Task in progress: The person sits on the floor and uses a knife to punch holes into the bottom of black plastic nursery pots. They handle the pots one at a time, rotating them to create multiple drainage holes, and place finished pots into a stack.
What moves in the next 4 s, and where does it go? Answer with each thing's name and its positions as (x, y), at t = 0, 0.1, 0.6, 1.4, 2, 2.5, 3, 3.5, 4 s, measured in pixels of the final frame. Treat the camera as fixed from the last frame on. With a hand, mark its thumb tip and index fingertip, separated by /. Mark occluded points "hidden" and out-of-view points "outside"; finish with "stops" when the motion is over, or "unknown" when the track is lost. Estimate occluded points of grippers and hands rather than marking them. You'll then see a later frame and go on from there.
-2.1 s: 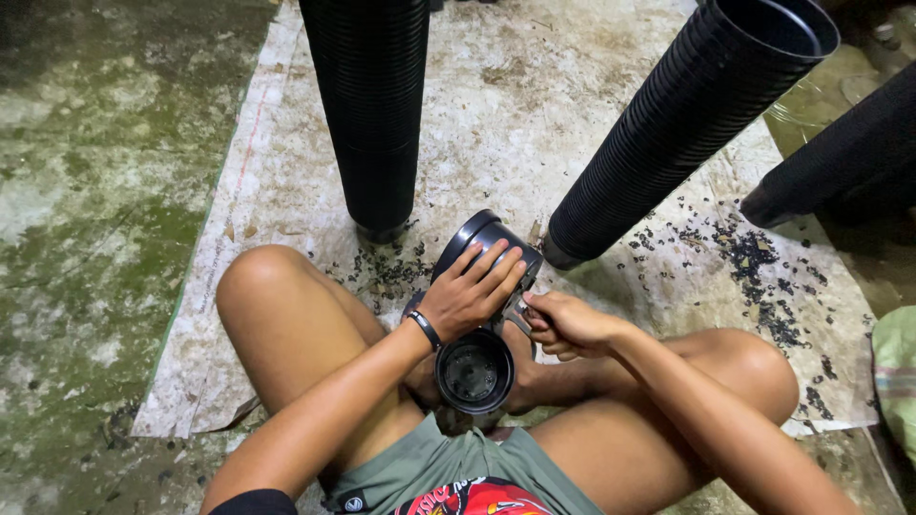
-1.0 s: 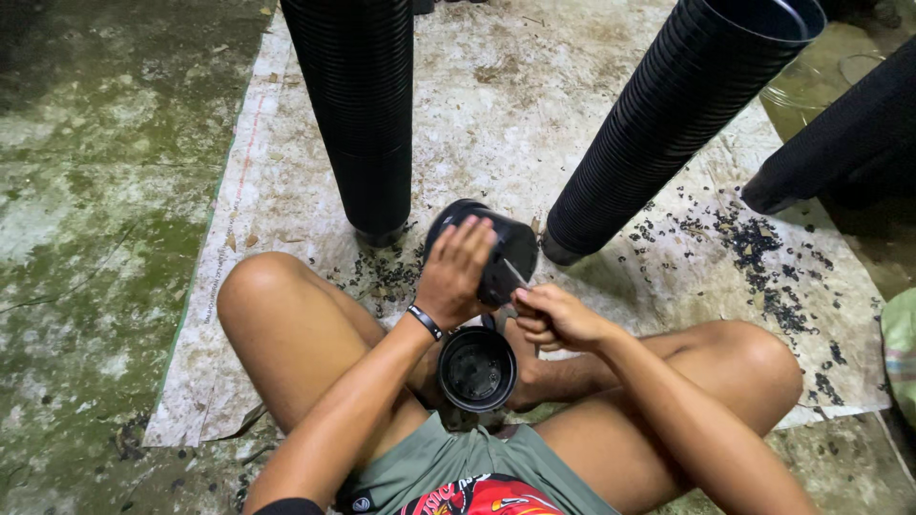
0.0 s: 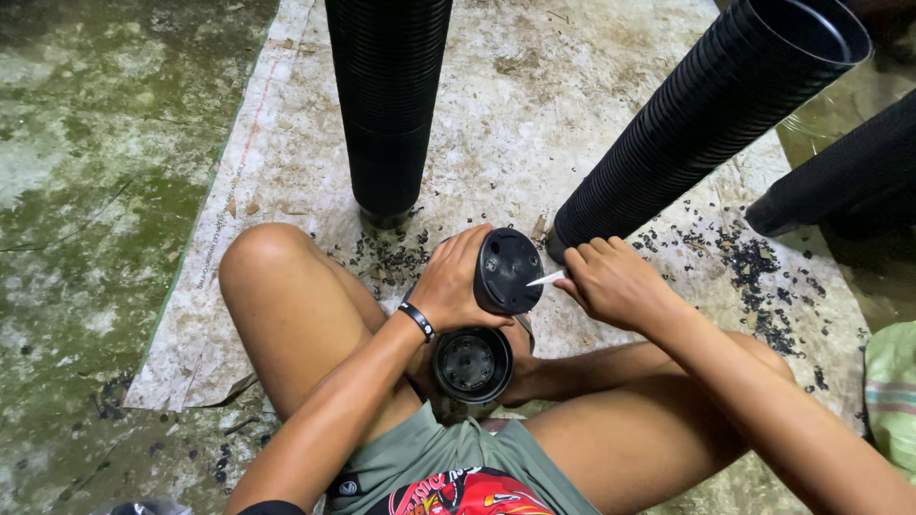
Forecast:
black plastic nursery pot: (492, 270) (494, 271) (495, 275) (505, 281) (499, 260) (501, 248) (491, 248) stops
small knife: (552, 278) (554, 273) (552, 264) (550, 270) (545, 265) (552, 283) (546, 247) (543, 267) (543, 265)
left hand: (506, 321)/(487, 224) (507, 323)/(488, 226) (506, 324)/(493, 229) (512, 327)/(504, 237) (504, 309)/(529, 240) (502, 282)/(529, 262) (505, 293)/(504, 224) (502, 287)/(520, 246) (503, 289)/(521, 245)
right hand: (556, 282)/(579, 269) (558, 279)/(586, 267) (580, 263)/(587, 262) (550, 273)/(590, 270) (545, 264)/(566, 293) (555, 275)/(581, 304) (554, 247)/(562, 273) (544, 264)/(554, 292) (546, 256)/(553, 290)

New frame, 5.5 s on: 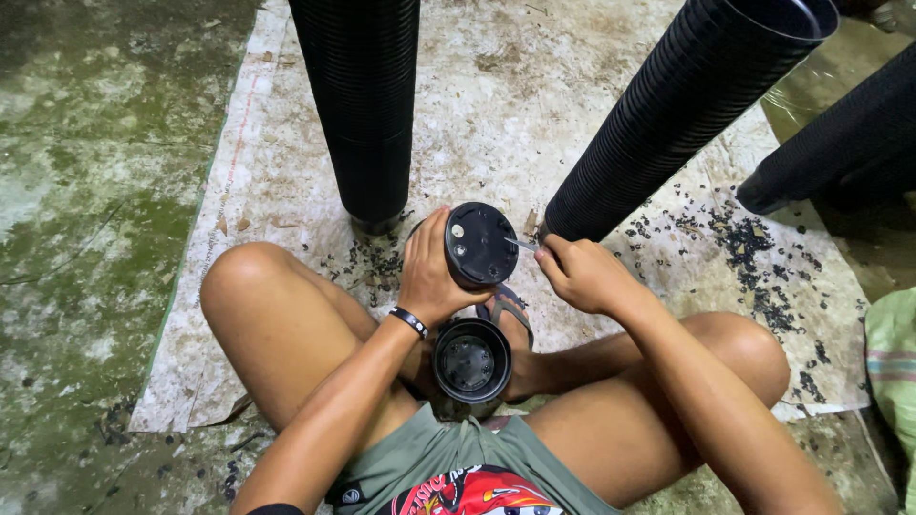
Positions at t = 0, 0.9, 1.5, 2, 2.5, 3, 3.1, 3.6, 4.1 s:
small knife: (527, 245) (535, 253) (512, 262) (510, 269) (506, 276) (506, 290) (506, 288) (509, 274) (508, 273)
left hand: (492, 290)/(446, 208) (491, 283)/(488, 245) (488, 275)/(427, 196) (489, 282)/(438, 201) (490, 298)/(454, 218) (497, 296)/(500, 227) (502, 292)/(506, 229) (492, 274)/(485, 217) (490, 281)/(481, 219)
right hand: (538, 254)/(550, 255) (542, 250)/(552, 285) (525, 276)/(533, 271) (516, 275)/(533, 270) (506, 287)/(532, 277) (507, 294)/(525, 307) (512, 288)/(530, 316) (514, 286)/(526, 289) (512, 277)/(523, 295)

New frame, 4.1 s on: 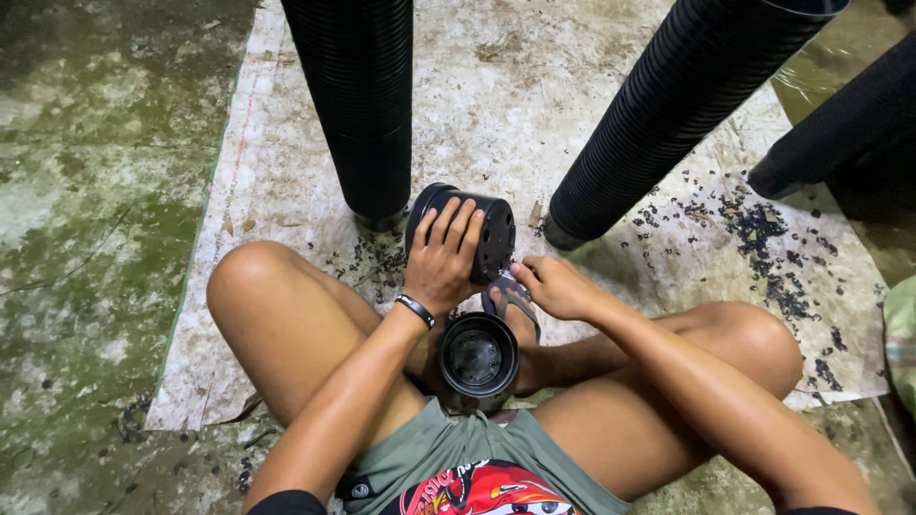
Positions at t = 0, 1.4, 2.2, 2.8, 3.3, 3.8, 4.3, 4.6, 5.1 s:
black plastic nursery pot: (462, 233) (466, 220) (707, 5) (785, 0) stops
black plastic nursery pot: (478, 355) (478, 355) (484, 352) (482, 359) (479, 355) (480, 352) (481, 359) (482, 360) (491, 319)
small knife: (510, 265) (526, 229) outside hidden hidden hidden hidden hidden hidden
left hand: (490, 273)/(479, 211) (493, 260)/(426, 185) (491, 393)/(485, 364) (472, 410)/(466, 398) (481, 404)/(467, 391) (481, 404)/(466, 391) (481, 399)/(475, 395) (483, 400)/(478, 395) (508, 367)/(496, 354)
right hand: (514, 268)/(526, 286) (524, 240)/(538, 256) (735, 37)/(757, 49) (651, 92)/(631, 89) (484, 325)/(489, 309) (487, 316)/(494, 311) (491, 321)/(495, 317) (489, 320)/(495, 316) (499, 280)/(506, 273)

